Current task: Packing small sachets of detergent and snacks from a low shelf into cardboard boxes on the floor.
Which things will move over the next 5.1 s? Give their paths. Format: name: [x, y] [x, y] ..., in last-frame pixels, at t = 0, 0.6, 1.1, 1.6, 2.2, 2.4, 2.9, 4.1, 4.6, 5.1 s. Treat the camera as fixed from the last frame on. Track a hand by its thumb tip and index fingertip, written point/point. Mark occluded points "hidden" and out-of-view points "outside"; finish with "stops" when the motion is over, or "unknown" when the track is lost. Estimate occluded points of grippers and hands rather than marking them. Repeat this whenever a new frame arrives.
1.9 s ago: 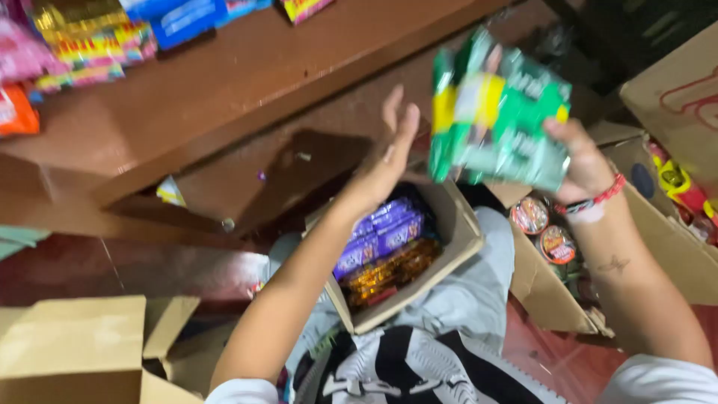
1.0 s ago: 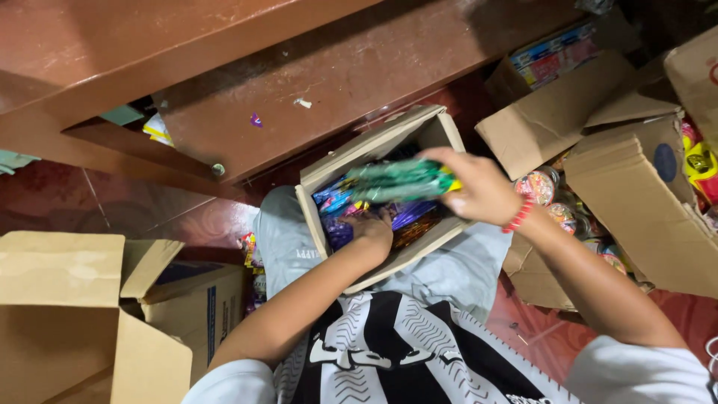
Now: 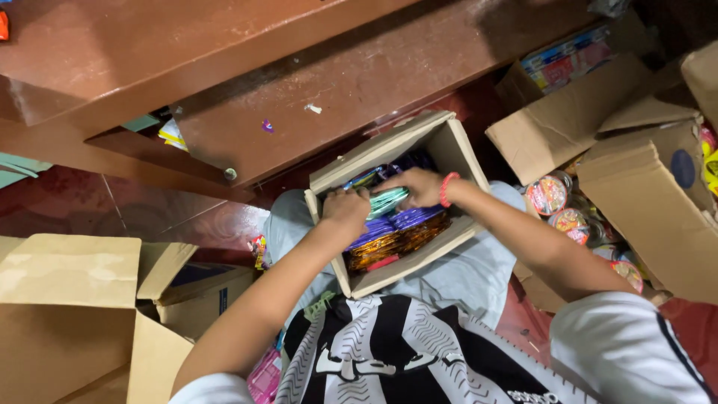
green sachet bundle: [381, 202] [388, 222] [368, 225] [381, 226] [362, 210] [359, 198] [368, 185] stops
pink Downy sachet bundle: outside outside outside outside outside outside [415, 137] [371, 163] [376, 155] [380, 171]
left hand: [363, 231]/[359, 193] [377, 249]/[369, 207] [374, 246]/[355, 212] [378, 253]/[362, 223] [370, 239]/[353, 201] [374, 230]/[362, 200] [379, 237]/[372, 192] [376, 169]/[374, 157] [357, 182]/[356, 168] [368, 195]/[357, 171]
right hand: [399, 214]/[375, 191] [404, 244]/[373, 204] [397, 243]/[359, 216] outside outside outside [443, 147]/[408, 128] [396, 166]/[383, 147] [409, 162]/[391, 140] [407, 175]/[393, 157]

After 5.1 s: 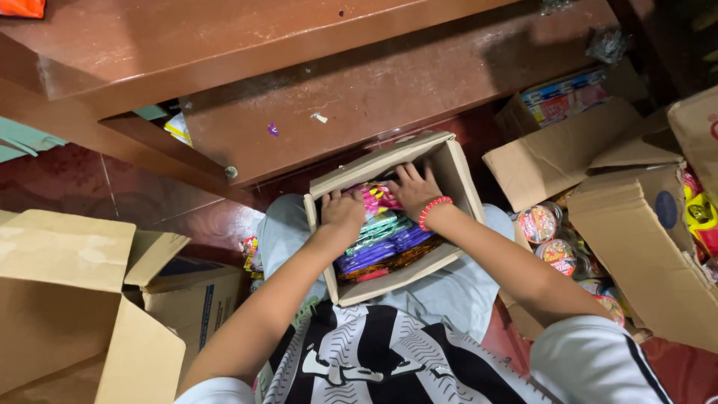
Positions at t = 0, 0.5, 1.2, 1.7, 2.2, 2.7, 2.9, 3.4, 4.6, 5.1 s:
pink Downy sachet bundle: [378, 198] [385, 193] [365, 189] [353, 197] [267, 186] stops
blue and white Champion sachet bundle: outside outside outside outside outside outside outside outside [308, 143] [322, 155]
left hand: [365, 219]/[354, 195] [355, 215]/[367, 191] [364, 249]/[364, 204] [349, 255]/[351, 211] [278, 96]/[294, 83] [62, 10]/outside [73, 5]/[121, 1] outside [290, 111]/[277, 86] [263, 133]/[250, 135]
right hand: [405, 200]/[392, 182] [416, 179]/[410, 169] [392, 203]/[382, 162] [377, 209]/[371, 179] [322, 67]/[306, 58] outside outside [231, 146]/[173, 92] [326, 195]/[325, 134] [367, 182]/[362, 146]

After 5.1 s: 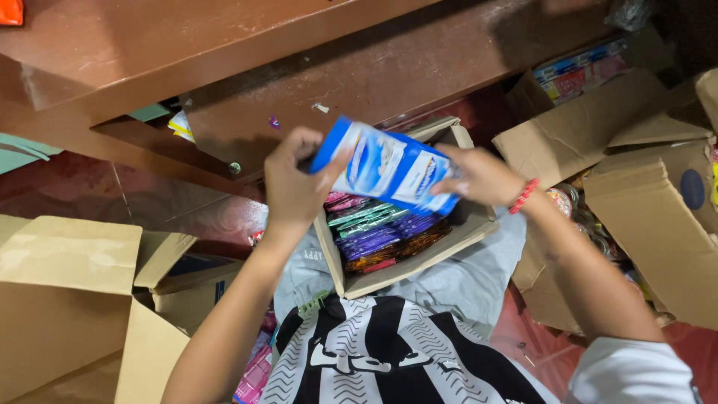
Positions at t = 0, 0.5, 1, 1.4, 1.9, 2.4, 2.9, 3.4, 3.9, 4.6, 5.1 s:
blue and white Champion sachet bundle: [389, 166] [396, 180] [386, 185] [391, 177] [391, 193] [369, 208] [367, 200] stops
left hand: [343, 146]/[328, 148] [336, 222]/[353, 196] [354, 217]/[373, 198] [352, 201]/[381, 181] [369, 225]/[370, 216] [344, 242]/[358, 219] [365, 235]/[389, 214] outside outside outside outside
right hand: [434, 194]/[427, 155] [442, 167]/[430, 152] [428, 182]/[411, 167] [427, 160]/[419, 145] [427, 200]/[408, 186] [405, 202]/[406, 202] [399, 207]/[396, 198] outside outside outside outside

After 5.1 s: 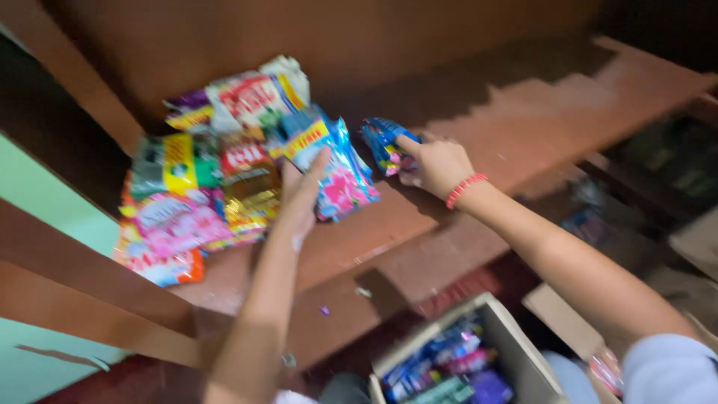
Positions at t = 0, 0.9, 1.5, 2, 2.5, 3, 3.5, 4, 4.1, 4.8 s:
folded blue floral Downy sachet bundle: [328, 166] [359, 346] [363, 335] [372, 345] [462, 337] [477, 337] [434, 336] [421, 398] [424, 398] [434, 394]
folded blue floral Downy sachet bundle: [389, 147] [459, 325] outside outside outside outside [435, 397] outside outside outside
left hand: [326, 151]/[309, 132] [376, 344]/[354, 297] [376, 324]/[354, 290] [376, 325]/[352, 299] [417, 387]/[422, 357] outside/[387, 374] outside outside/[414, 383] outside/[420, 343] outside/[420, 355]
right hand: [404, 176]/[402, 144] [491, 327]/[503, 299] outside/[402, 364] [436, 378]/[415, 320] [469, 347]/[461, 299] [484, 345]/[481, 305] [441, 363]/[440, 303] outside/[405, 386] [418, 390]/[400, 354] [431, 377]/[429, 342]

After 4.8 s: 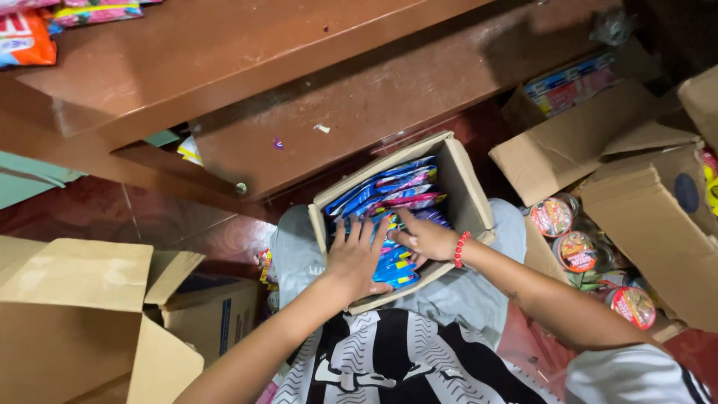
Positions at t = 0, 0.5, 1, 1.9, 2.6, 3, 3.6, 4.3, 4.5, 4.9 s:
folded blue floral Downy sachet bundle: [390, 249] [386, 252] [385, 245] [358, 264] outside outside stops
folded blue floral Downy sachet bundle: [395, 273] [395, 273] [395, 273] [335, 277] outside outside stops
long light blue sachet pack: hidden hidden hidden outside outside outside [271, 1] [465, 136] [563, 155] [475, 185]
long blue floral Downy sachet strips: hidden hidden hidden outside outside outside [155, 18] [273, 68] stops
left hand: [386, 293]/[382, 217] [385, 295]/[372, 217] [374, 293]/[398, 220] [352, 238]/[346, 218] outside [332, 4]/outside [308, 77]/[325, 36] [326, 134]/[328, 126] [403, 239]/[402, 236] [409, 254]/[403, 233]
right hand: [390, 236]/[392, 206] [394, 252]/[388, 208] [414, 219]/[404, 204] [394, 255]/[377, 213] outside [403, 52]/[399, 0] [380, 22]/[345, 30] [496, 188]/[465, 167] [612, 180]/[538, 154] [492, 221]/[485, 180]

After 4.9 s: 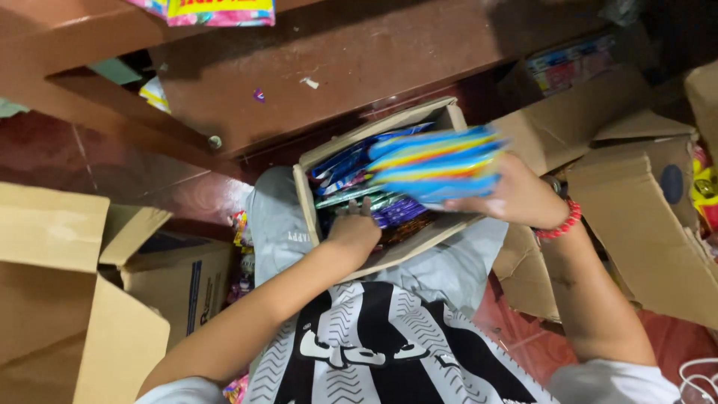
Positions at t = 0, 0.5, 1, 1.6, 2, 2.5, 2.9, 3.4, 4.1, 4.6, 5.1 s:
long light blue sachet pack: [435, 166] [358, 175] [357, 213] [396, 248] [390, 237] [382, 247] [390, 253] [337, 208] stops
long blue floral Downy sachet strips: [213, 10] [213, 10] [213, 10] [213, 10] [213, 10] [213, 10] [213, 10] [213, 10] outside [157, 41] [284, 137]
left hand: [373, 242]/[367, 221] [333, 215]/[332, 217] [300, 215]/[305, 199] [334, 251]/[338, 237] [369, 297]/[363, 237] [365, 290]/[361, 252] [353, 311]/[362, 261] outside [190, 33]/outside [219, 122]/[182, 56] [274, 155]/[242, 57]
right hand: [454, 205]/[446, 162] [392, 189]/[375, 159] [410, 228]/[380, 191] [384, 277]/[364, 249] [414, 264]/[380, 227] [412, 256]/[378, 229] [403, 250]/[377, 202] outside [244, 52]/[238, 3] [259, 34]/[227, 33] [359, 160]/[309, 124]

